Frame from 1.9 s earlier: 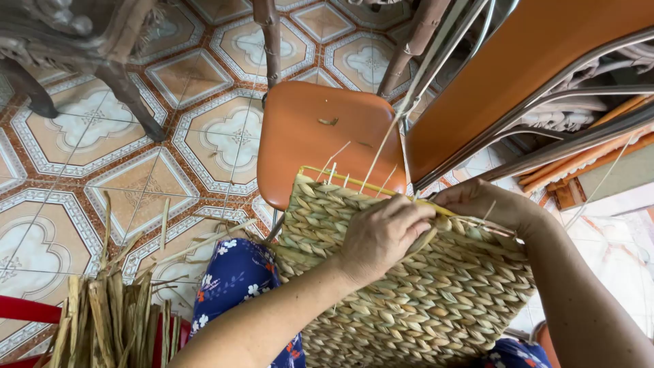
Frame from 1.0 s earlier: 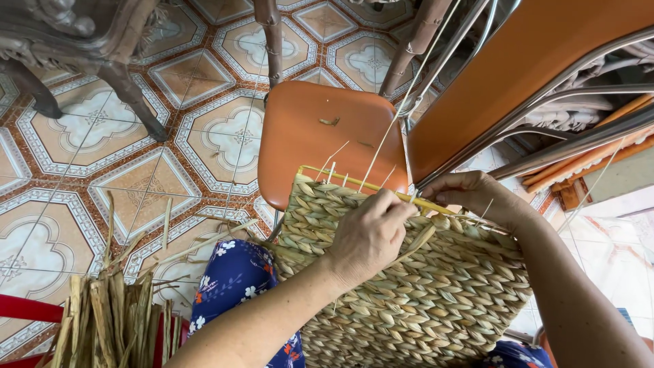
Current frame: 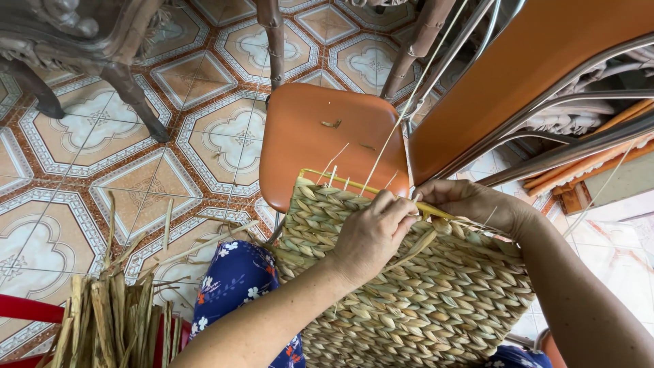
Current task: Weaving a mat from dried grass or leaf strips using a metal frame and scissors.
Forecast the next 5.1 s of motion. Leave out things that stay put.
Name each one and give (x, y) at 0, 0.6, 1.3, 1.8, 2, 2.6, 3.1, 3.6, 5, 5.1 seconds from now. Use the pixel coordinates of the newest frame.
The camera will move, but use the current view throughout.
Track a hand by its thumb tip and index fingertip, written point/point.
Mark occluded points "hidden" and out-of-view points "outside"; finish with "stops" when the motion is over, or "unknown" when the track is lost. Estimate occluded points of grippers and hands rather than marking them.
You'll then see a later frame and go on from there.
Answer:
woven grass mat on metal frame: (399, 288) (399, 287) (398, 291) (411, 305) (431, 323) (419, 319) (403, 310) (412, 323) (416, 312) (416, 311)
long dried leaf strip: (429, 209) (430, 211) (430, 215) (311, 321) (283, 305) (310, 291) (271, 227) (271, 227) (266, 261) (263, 267)
left hand: (415, 219)/(411, 211) (412, 217)/(408, 213) (422, 223)/(410, 222) (235, 300)/(227, 293) (252, 237)/(244, 246) (376, 237)/(388, 235) (379, 259)/(371, 260) (345, 217)/(347, 211) (389, 221)/(383, 214) (390, 232)/(383, 227)
right hand: (431, 216)/(411, 205) (423, 219)/(409, 219) (422, 218)/(410, 219) (445, 221)/(432, 217) (493, 197)/(481, 187) (443, 237)/(456, 204) (552, 284)/(541, 272) (494, 251)/(496, 238) (426, 226)/(428, 220) (427, 222)/(429, 217)

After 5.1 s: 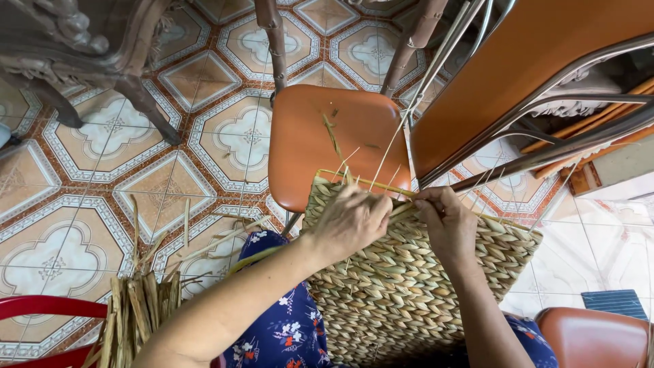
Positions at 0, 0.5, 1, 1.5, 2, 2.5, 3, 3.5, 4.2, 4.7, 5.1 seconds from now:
woven grass mat on metal frame: (409, 276) (409, 277) (405, 271) (398, 270) (400, 270) (395, 270) (392, 272) (390, 269) (384, 267) stops
long dried leaf strip: (276, 248) (303, 242) (393, 193) (361, 171) (365, 204) (313, 192) (299, 151) (327, 179) (368, 192) (334, 243) (401, 205)
left hand: (385, 211)/(379, 207) (249, 183)/(260, 170) (373, 192)/(382, 186) (394, 192)/(394, 189) (366, 192)/(362, 185) (360, 204)/(370, 187) (379, 177)/(384, 186) (377, 199)/(381, 188) (351, 194)/(356, 181) (365, 171)/(374, 167) (368, 194)/(379, 188)
right hand: (419, 202)/(422, 198) (422, 202)/(423, 198) (405, 207)/(410, 192) (413, 194)/(413, 188) (405, 196)/(400, 188) (417, 192)/(412, 185) (395, 189)/(398, 184) (390, 187)/(389, 179) (397, 189)/(396, 184) (383, 181)/(386, 177) (388, 178)/(390, 174)

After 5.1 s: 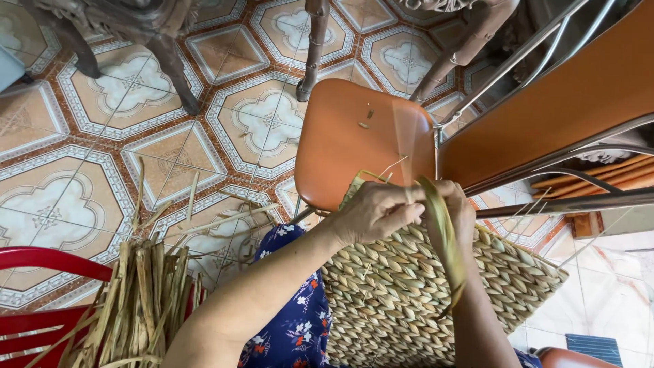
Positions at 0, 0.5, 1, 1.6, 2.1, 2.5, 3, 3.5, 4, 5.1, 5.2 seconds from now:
long dried leaf strip: (441, 225) (369, 192) (385, 195) (367, 147) (355, 176) (374, 196) (362, 169) (278, 175) (341, 177) (363, 177) (359, 185)
left hand: (421, 209)/(430, 204) (366, 191)/(357, 182) (374, 200)/(372, 190) (384, 185)/(391, 170) (392, 199)/(388, 194) (366, 186)/(359, 179) (360, 200)/(377, 182) (379, 181)/(362, 173) (380, 178)/(378, 171) (354, 199)/(364, 180) (351, 191)/(357, 181)
right hand: (428, 194)/(431, 190) (413, 197)/(416, 194) (418, 200)/(420, 191) (410, 189)/(414, 183) (403, 187)/(405, 182) (397, 188)/(401, 186) (408, 184)/(409, 179) (393, 186)/(397, 179) (397, 184)/(403, 177) (398, 183)/(397, 175) (387, 188)/(387, 179)

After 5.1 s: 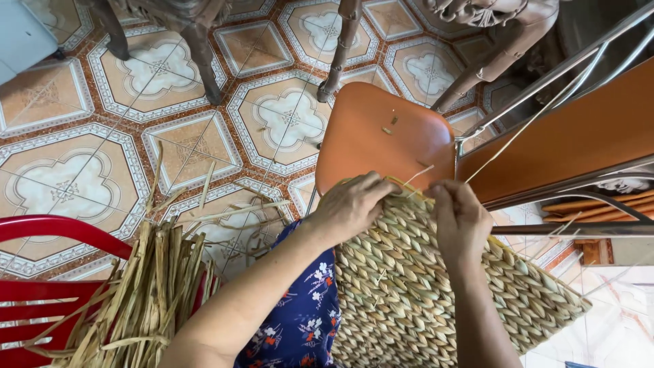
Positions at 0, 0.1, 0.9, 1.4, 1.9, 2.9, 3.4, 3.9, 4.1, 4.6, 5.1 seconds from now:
long dried leaf strip: (393, 186) (388, 194) (383, 204) (329, 170) (393, 181) (348, 137) (359, 165) (344, 174) (375, 203) (394, 229) (417, 227)
left hand: (382, 207)/(395, 189) (378, 199)/(384, 189) (396, 188)/(397, 183) (377, 179)/(368, 168) (376, 204)/(391, 181) (377, 195)/(370, 193) (381, 179)/(389, 177) (387, 182)/(393, 184) (382, 177)/(385, 180) (368, 168)/(376, 162) (362, 150)/(362, 153)
right hand: (428, 196)/(428, 188) (417, 200)/(418, 191) (413, 190)/(415, 184) (395, 189)/(401, 183) (414, 175)/(415, 169) (395, 180)/(398, 173) (403, 207)/(388, 183) (421, 208)/(406, 187) (460, 219)/(453, 204) (480, 267)/(475, 256) (478, 281)/(473, 270)

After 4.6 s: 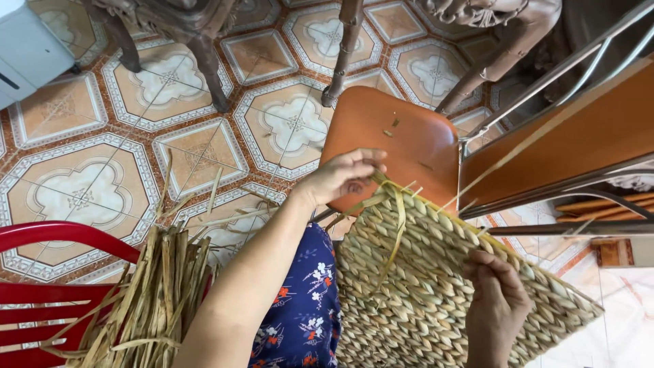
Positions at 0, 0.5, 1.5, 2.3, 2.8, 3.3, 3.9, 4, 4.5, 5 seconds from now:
woven grass mat on metal frame: (439, 290) (443, 290) (434, 284) (425, 282) (423, 278) (431, 273) (433, 273) (430, 271) (431, 277) (432, 279)
long dried leaf strip: (399, 230) (422, 228) (423, 204) (407, 122) (393, 147) (373, 152) (382, 177) (382, 176) (398, 189) (398, 189)
left hand: (372, 170)/(380, 164) (367, 152)/(367, 155) (389, 191)/(404, 168) (385, 154)/(388, 161) (382, 150)/(385, 156) (373, 161)/(381, 165) (368, 168)/(380, 167) (369, 166)/(380, 166) (374, 187)/(385, 170) (386, 194)/(378, 177)
right hand: (486, 268)/(481, 257) (484, 282)/(479, 272) (460, 237)/(449, 225) (411, 184)/(414, 175) (393, 188)/(401, 177) (407, 180)/(396, 175) (436, 183)/(427, 179) (415, 186)/(396, 180) (448, 193)/(448, 201) (449, 202)/(454, 212)

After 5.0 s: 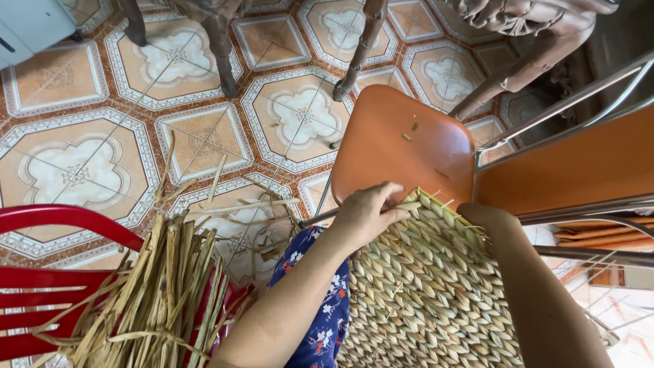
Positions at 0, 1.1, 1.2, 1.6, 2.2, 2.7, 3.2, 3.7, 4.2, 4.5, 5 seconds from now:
woven grass mat on metal frame: (441, 301) (447, 297) (447, 297) (448, 297) (447, 294) (446, 297) (451, 301) (449, 301) (450, 295) (455, 299) (455, 299)
long dried leaf strip: (414, 204) (436, 180) (451, 165) (434, 155) (427, 146) (421, 150) (408, 172) (430, 185) (437, 205) (416, 243) (415, 245)
left hand: (407, 215)/(399, 195) (421, 180)/(418, 200) (423, 191)/(418, 198) (421, 198)/(422, 195) (417, 199)/(409, 194) (405, 203)/(410, 194) (404, 185)/(411, 195) (412, 186)/(401, 202) (414, 194)/(419, 190) (428, 204)/(426, 197) (425, 210)/(427, 203)
right hand: (461, 220)/(465, 229) (457, 175)/(448, 167) (480, 146)/(475, 141) (445, 166)/(436, 168) (430, 175)/(425, 173) (436, 174)/(425, 182) (436, 193)/(441, 181) (457, 129)/(462, 128) (487, 217)/(486, 216) (428, 270)/(420, 264) (443, 242)/(441, 240)

